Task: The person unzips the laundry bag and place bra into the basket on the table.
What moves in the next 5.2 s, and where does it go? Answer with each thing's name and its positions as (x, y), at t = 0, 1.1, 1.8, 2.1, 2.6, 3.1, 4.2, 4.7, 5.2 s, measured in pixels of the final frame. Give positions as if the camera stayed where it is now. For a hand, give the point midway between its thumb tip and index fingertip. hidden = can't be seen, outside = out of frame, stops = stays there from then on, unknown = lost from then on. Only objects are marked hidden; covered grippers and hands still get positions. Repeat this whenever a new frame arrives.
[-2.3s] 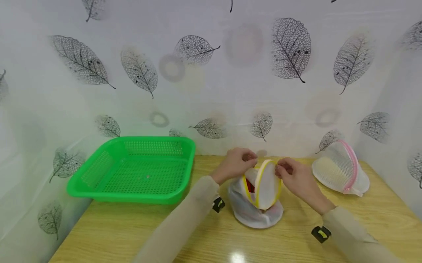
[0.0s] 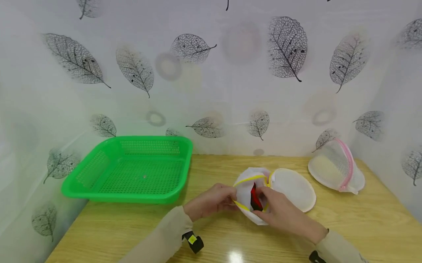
white mesh laundry bag with yellow trim: (267, 190) (262, 186) (256, 197) (257, 199) (259, 201) (259, 196) (266, 189) stops
red bra with black straps: (256, 198) (257, 193) (257, 181) (260, 183) (263, 181) (264, 175) (273, 150) (281, 134) (281, 130)
left hand: (236, 200) (244, 191) (229, 190) (230, 188) (237, 176) (235, 176) (236, 176) (222, 192) (174, 197)
right hand: (253, 206) (256, 199) (269, 186) (273, 190) (272, 182) (279, 179) (299, 158) (309, 143) (306, 139)

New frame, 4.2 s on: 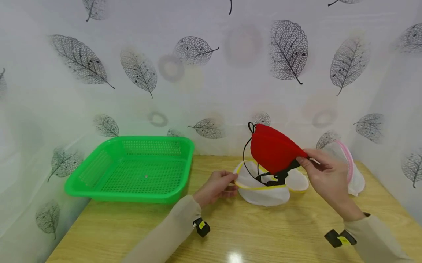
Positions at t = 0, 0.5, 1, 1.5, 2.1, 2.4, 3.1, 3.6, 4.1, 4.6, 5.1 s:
white mesh laundry bag with yellow trim: (267, 189) (274, 180) stops
red bra with black straps: (274, 150) (282, 135) (282, 131) (269, 127) (242, 121) (229, 117) (195, 111) (173, 123) (170, 135) (162, 158) (156, 175)
left hand: (237, 176) (223, 192) (176, 196) (139, 200) stops
right hand: (299, 158) (309, 144) (307, 141) (292, 134) (265, 126) (251, 123) (216, 115) (191, 125) (181, 136) (170, 156) (164, 173)

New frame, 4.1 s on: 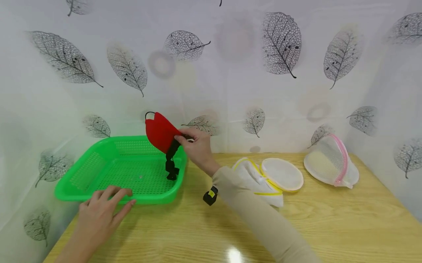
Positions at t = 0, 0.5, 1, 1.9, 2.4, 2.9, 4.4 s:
white mesh laundry bag with yellow trim: (266, 181) (266, 181) (266, 181) (266, 181) (266, 181) (266, 181) (259, 190)
red bra with black straps: (162, 134) (155, 158) (150, 175) (148, 182) (151, 181) (155, 180) (155, 180)
right hand: (174, 135) (163, 156) (158, 173) (161, 187) (167, 179) (209, 170) (284, 183)

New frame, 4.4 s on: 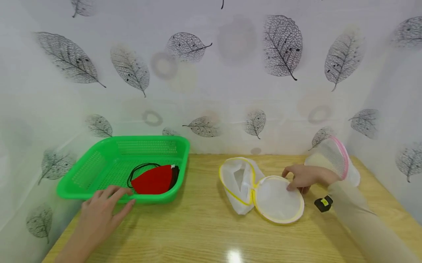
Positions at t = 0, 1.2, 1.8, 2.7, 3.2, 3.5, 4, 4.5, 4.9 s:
white mesh laundry bag with yellow trim: (258, 191) (246, 178) (242, 179) (223, 176) (215, 167) stops
white mesh laundry bag with pink zipper: (334, 159) (334, 159) (334, 159) (334, 159) (334, 159) (334, 159) (330, 163) (327, 166) (318, 169)
left hand: (133, 199) (148, 201) (157, 201) (152, 202) (154, 200) (154, 200) (147, 200) stops
right hand: (284, 184) (262, 164) (249, 157) (232, 185) (224, 173) (259, 150) (345, 146) (338, 165) (326, 171)

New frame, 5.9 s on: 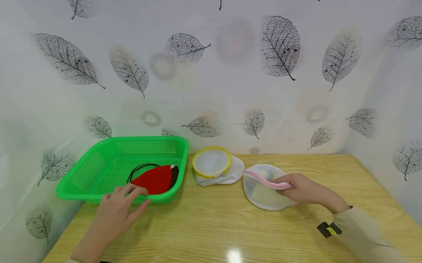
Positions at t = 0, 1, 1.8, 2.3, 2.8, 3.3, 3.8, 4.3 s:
white mesh laundry bag with pink zipper: (267, 187) (252, 197) (254, 192) (252, 194) stops
left hand: (148, 201) (207, 206) (253, 197) (250, 193) (250, 193) (252, 196) stops
right hand: (273, 190) (261, 197) (256, 190) (266, 183) (271, 205) stops

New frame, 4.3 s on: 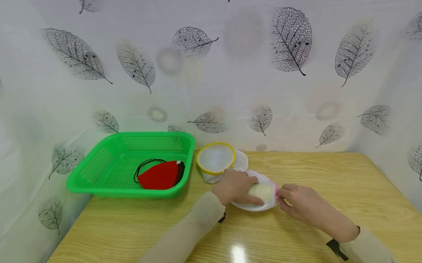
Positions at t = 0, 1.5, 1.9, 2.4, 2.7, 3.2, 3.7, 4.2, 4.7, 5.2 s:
white mesh laundry bag with pink zipper: (256, 191) (256, 179) (256, 179) (255, 179) (256, 179) (255, 179) (256, 179) (258, 178) stops
left hand: (259, 194) (253, 206) stops
right hand: (281, 202) (262, 205) (262, 205) (266, 207) (264, 209) (263, 208) (267, 207) (268, 207) (265, 209) (265, 210)

